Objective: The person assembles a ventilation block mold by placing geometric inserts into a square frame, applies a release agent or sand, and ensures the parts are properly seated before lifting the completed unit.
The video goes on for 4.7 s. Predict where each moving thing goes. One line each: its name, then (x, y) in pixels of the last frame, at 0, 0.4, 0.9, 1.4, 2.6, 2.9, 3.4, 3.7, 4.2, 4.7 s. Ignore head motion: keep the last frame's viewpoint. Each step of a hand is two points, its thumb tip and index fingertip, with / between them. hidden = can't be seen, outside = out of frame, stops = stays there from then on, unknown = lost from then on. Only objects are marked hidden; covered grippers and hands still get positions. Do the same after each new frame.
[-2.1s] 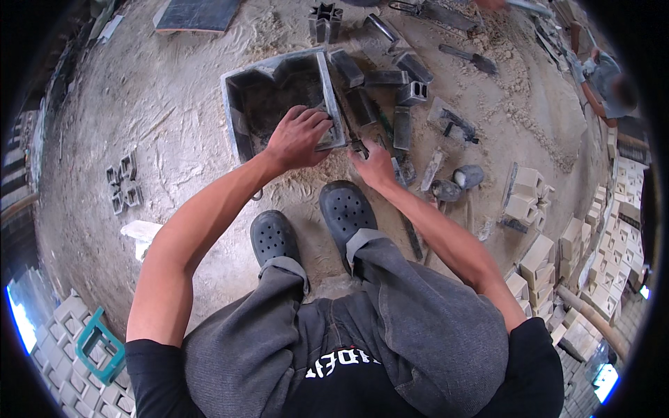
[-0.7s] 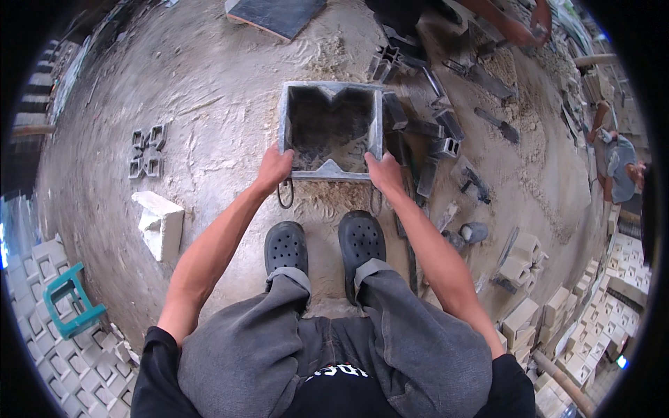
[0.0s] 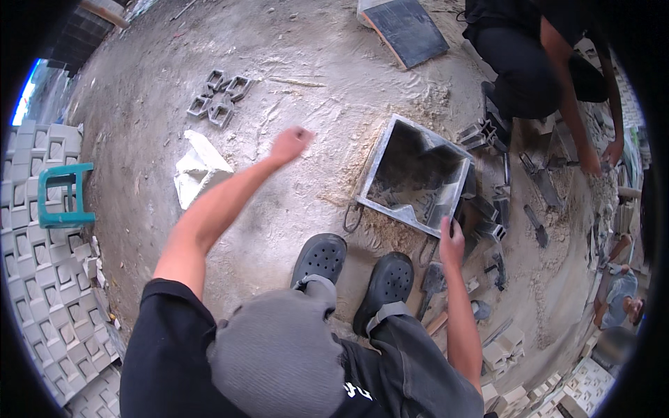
star-patterned metal insert plate: (218, 98) (218, 98) (234, 105) (240, 109) (415, 202) (453, 205) (438, 199) (430, 183) (421, 177) (423, 178)
left hand: (319, 133)/(310, 141) (234, 124)/(227, 121) (255, 121)/(240, 124) (236, 98)/(235, 112) (410, 160)/(389, 180) (446, 154)/(426, 183) (430, 133)/(416, 160) (428, 112)/(419, 133) (407, 128)/(401, 116) (386, 178)/(409, 160)
right hand: (451, 220)/(452, 220) (458, 273)/(462, 268) (447, 271)/(451, 265) (450, 271)/(454, 265) (388, 218)/(409, 192) (426, 214)/(449, 191) (435, 202)/(425, 184) (440, 203)/(435, 165) (435, 202)/(430, 169) (435, 201)/(433, 173)

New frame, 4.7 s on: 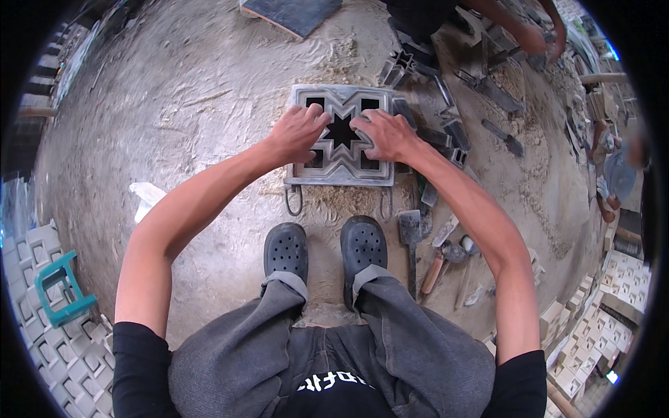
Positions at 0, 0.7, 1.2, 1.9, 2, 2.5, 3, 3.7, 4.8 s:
left hand: (311, 148)/(325, 121) (310, 144)/(322, 121) (322, 140)/(324, 132) (317, 144)/(326, 128) (319, 142)/(327, 128) (322, 140)/(329, 116) (298, 134)/(298, 99) (319, 113)/(322, 78) (369, 193)/(400, 159)
right hand: (371, 150)/(356, 124) (367, 150)/(354, 127) (360, 143)/(353, 125) (364, 150)/(360, 147) (363, 149)/(361, 147) (380, 133)/(398, 118) (379, 131)/(392, 98) (380, 122)/(398, 93) (384, 196)/(378, 198)

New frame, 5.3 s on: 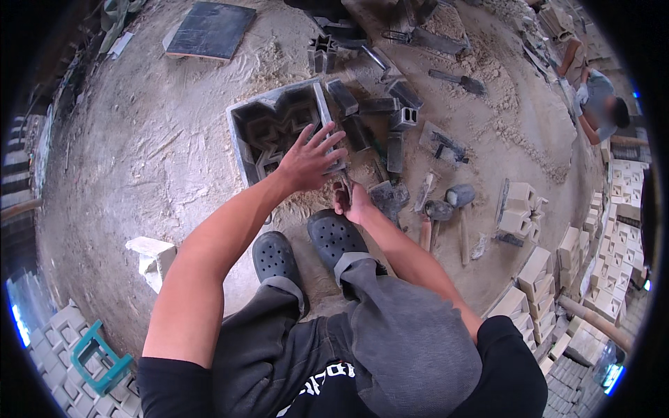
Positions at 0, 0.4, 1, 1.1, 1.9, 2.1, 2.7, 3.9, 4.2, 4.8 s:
right hand: (348, 174)/(337, 186) (350, 179)/(344, 186) (350, 175)/(343, 188) (356, 173)/(340, 186) (334, 190)/(351, 171) (336, 191)/(350, 169) (326, 183)/(346, 176) (321, 182)/(337, 192) stops

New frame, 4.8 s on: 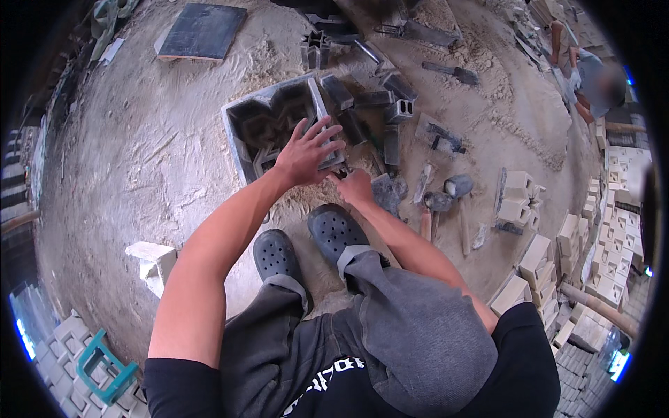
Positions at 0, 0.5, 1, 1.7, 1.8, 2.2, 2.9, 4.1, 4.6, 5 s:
left hand: (329, 171)/(342, 143) (332, 171)/(345, 143) (219, 187)/(220, 188) (280, 201)/(276, 210) (280, 201)/(273, 210) (259, 196)/(275, 198) (274, 196)/(267, 210) (269, 194)/(268, 204) (260, 191)/(265, 193) (260, 186)/(252, 196)
right hand: (327, 177)/(344, 188) (331, 170)/(340, 184) (339, 178)/(353, 183) (348, 169)/(347, 177) (349, 168)/(348, 176) (347, 166)/(348, 175) (342, 168)/(344, 176) (338, 165)/(341, 173) (335, 163)/(340, 177) (332, 166)/(337, 173)

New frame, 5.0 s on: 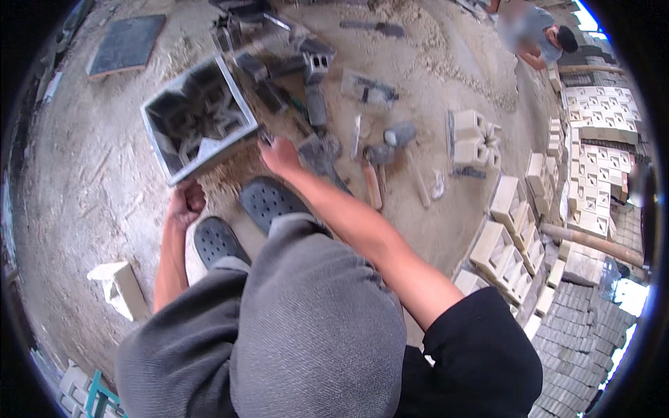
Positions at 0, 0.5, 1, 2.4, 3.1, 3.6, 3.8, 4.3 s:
left hand: (193, 177)/(186, 189) (191, 179)/(197, 183) (206, 179)/(202, 196) (204, 181)/(192, 191) (201, 175)/(195, 186) (206, 177)/(195, 188) (204, 177)/(193, 190) (201, 177)/(198, 188)

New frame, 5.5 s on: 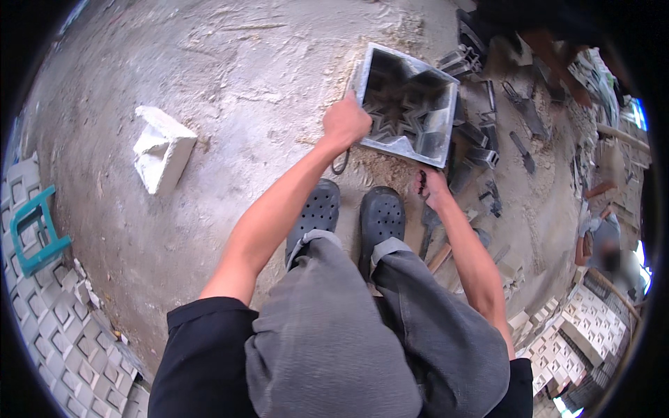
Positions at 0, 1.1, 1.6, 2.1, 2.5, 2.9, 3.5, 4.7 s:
square metal mold frame with loop handles: (406, 104) (395, 105) (404, 100) (441, 92) (428, 75) (417, 74) (397, 63) (421, 80)
star-patterned metal insert plate: (400, 113) (400, 113) (398, 105) (401, 102) (402, 99) (394, 97) (384, 72) (393, 98)
left hand: (359, 111)/(350, 102) (325, 176)/(338, 167) (340, 179)/(340, 173) (408, 66)/(388, 62) (392, 29)/(376, 10) (380, 22)/(379, 17) outside (371, 18)/(371, 16)
right hand: (418, 162)/(420, 173) (421, 180)/(420, 179) (430, 185)/(430, 186) (509, 102)/(498, 111) (501, 66)/(494, 73) (471, 59)/(474, 53) (461, 33)/(460, 28) (452, 100)/(472, 94)

